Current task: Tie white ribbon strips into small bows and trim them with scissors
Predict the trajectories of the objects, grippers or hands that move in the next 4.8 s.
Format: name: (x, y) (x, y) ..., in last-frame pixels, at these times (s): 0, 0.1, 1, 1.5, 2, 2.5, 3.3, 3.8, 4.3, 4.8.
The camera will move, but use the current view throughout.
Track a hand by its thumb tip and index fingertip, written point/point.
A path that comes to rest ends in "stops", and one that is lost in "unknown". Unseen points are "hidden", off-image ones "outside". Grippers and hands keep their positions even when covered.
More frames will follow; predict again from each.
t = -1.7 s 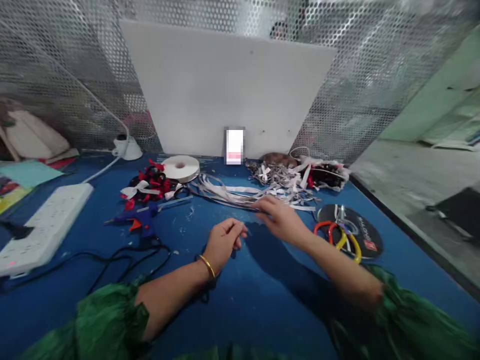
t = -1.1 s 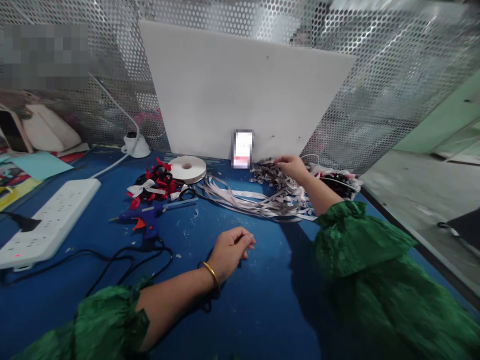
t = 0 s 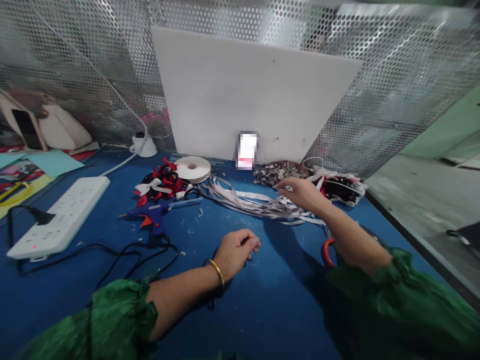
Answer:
white ribbon strip: hidden hidden hidden (266, 212) (255, 242) (259, 227) (266, 225) (261, 231) (259, 236) (247, 240)
left hand: (258, 240)/(259, 247) (258, 240)/(259, 247) (271, 298)/(267, 293) (253, 253)/(250, 259) (251, 248)/(255, 243) (237, 233)/(237, 234) (255, 228)/(256, 232) (250, 235)/(256, 241) (259, 250)/(260, 248) (247, 233)/(245, 209)
right hand: (281, 191)/(278, 189) (274, 209)/(270, 207) (266, 216)/(262, 211) (271, 215)/(266, 216) (258, 240)/(261, 244) (283, 218)/(283, 222) (284, 221)/(283, 203) (274, 229)/(267, 226) (267, 234)/(259, 233) (256, 250)/(254, 236)

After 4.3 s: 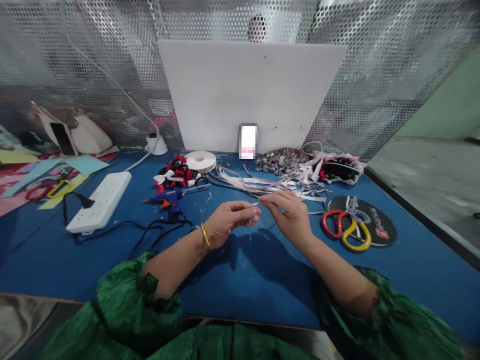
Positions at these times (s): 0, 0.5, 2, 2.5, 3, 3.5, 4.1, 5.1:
white ribbon strip: (258, 203) (248, 206) (261, 220) (261, 209) (259, 211) (261, 214) (260, 214) (246, 202)
left hand: (257, 211)/(259, 212) (247, 198)/(246, 183) (260, 222)/(263, 202) (261, 222)/(269, 203) (263, 223)/(266, 206) (263, 224)/(268, 206) (261, 221)/(269, 206) (252, 203)/(250, 191)
right hand: (265, 201)/(259, 202) (256, 212)/(253, 202) (258, 213)/(255, 214) (258, 210)/(263, 217) (270, 201)/(263, 189) (269, 201)/(262, 202) (263, 205)/(257, 209) (255, 216)/(248, 217)

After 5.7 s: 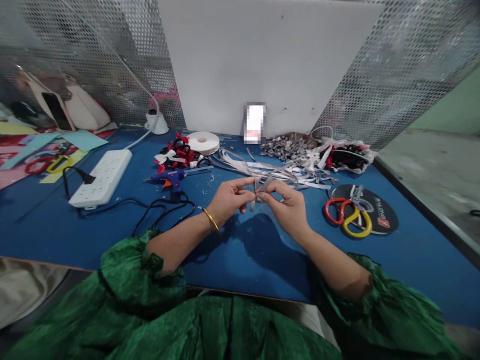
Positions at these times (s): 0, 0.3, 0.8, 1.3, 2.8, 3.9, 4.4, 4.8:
white ribbon strip: (258, 189) (258, 188) (258, 187) (259, 193) (265, 201) (255, 185) (249, 190) (254, 189)
left hand: (259, 196)/(260, 180) (258, 196)/(260, 179) (261, 195)/(258, 177) (263, 199)/(265, 184) (266, 212)/(274, 197) (257, 188)/(260, 173) (253, 182)/(253, 170) (258, 190)/(254, 177)
right hand: (260, 193)/(263, 201) (260, 193)/(263, 200) (264, 190)/(267, 197) (279, 181)/(291, 158) (277, 186)/(268, 187) (264, 191)/(264, 186) (256, 198)/(250, 197) (259, 196)/(255, 199)

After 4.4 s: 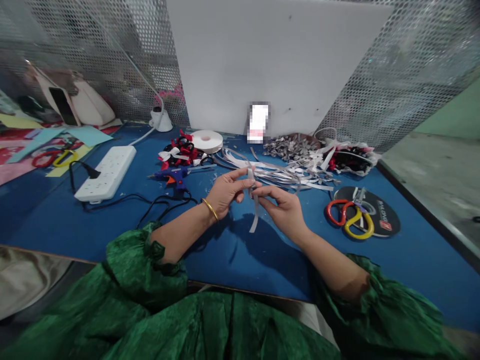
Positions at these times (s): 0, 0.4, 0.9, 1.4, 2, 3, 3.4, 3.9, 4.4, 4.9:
white ribbon strip: (253, 188) (257, 188) (263, 187) (260, 192) (257, 197) (260, 188) (261, 186) (255, 196) (259, 193) (269, 200)
left hand: (257, 181)/(257, 169) (262, 189)/(258, 176) (264, 197)/(266, 180) (260, 200)/(263, 181) (262, 205)/(271, 189) (266, 194)/(264, 180) (263, 196)/(262, 180) (260, 201)/(268, 185) (257, 200)/(268, 184) (269, 210)/(276, 193)
right hand: (259, 197)/(253, 195) (262, 194)/(259, 197) (264, 192)/(267, 198) (267, 193)/(268, 202) (260, 197)/(264, 197) (264, 190)/(265, 194) (271, 188)/(271, 194) (260, 195)/(255, 199) (262, 194)/(262, 197) (261, 198)/(258, 190)

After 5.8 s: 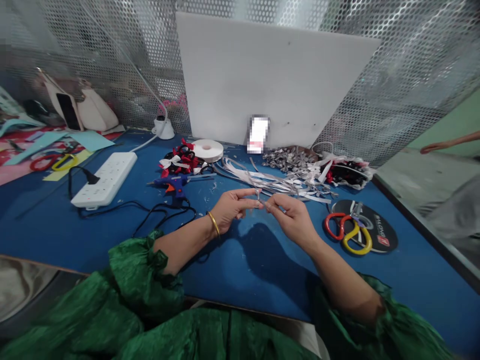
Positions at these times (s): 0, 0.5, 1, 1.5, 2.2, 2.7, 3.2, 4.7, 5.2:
white ribbon strip: (260, 201) (262, 205) (260, 207) (255, 212) (261, 203) (262, 208) (266, 210) (255, 198) (257, 204)
left hand: (262, 202)/(261, 191) (265, 209)/(263, 199) (262, 211)/(264, 202) (255, 190)/(262, 203) (257, 194)/(267, 196) (263, 201)/(261, 210) (269, 208)/(262, 218) (258, 198)/(254, 202) (261, 206)/(255, 212)
right hand: (265, 204)/(269, 216) (266, 201)/(266, 212) (266, 199)/(269, 215) (259, 220)/(253, 210) (268, 196)/(272, 203) (264, 199)/(271, 209) (264, 201)/(275, 211) (270, 194)/(268, 196) (264, 206)/(258, 208)

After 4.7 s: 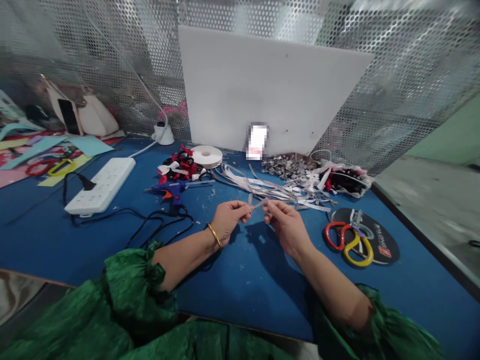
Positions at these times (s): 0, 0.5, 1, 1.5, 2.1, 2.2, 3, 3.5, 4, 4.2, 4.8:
white ribbon strip: (254, 206) (256, 213) (257, 214) (255, 213) (256, 213) (256, 213) (259, 218) (259, 217) (257, 217) (256, 216) (252, 213)
left hand: (257, 207)/(252, 211) (260, 215)/(254, 221) (256, 216)/(257, 218) (254, 215)/(255, 216) (254, 215)/(255, 216) (254, 215)/(255, 215) (256, 216)/(257, 214) (257, 216)/(258, 215) (255, 211)/(256, 215) (256, 209)/(255, 212) (255, 202)/(251, 206)
right hand: (269, 202)/(267, 205) (263, 215)/(257, 217) (261, 212)/(262, 214) (260, 215)/(256, 215) (261, 215)/(255, 213) (261, 215)/(255, 214) (261, 218)/(262, 220) (260, 216)/(260, 217) (260, 214)/(259, 214) (259, 213)/(259, 216) (256, 214)/(259, 222)

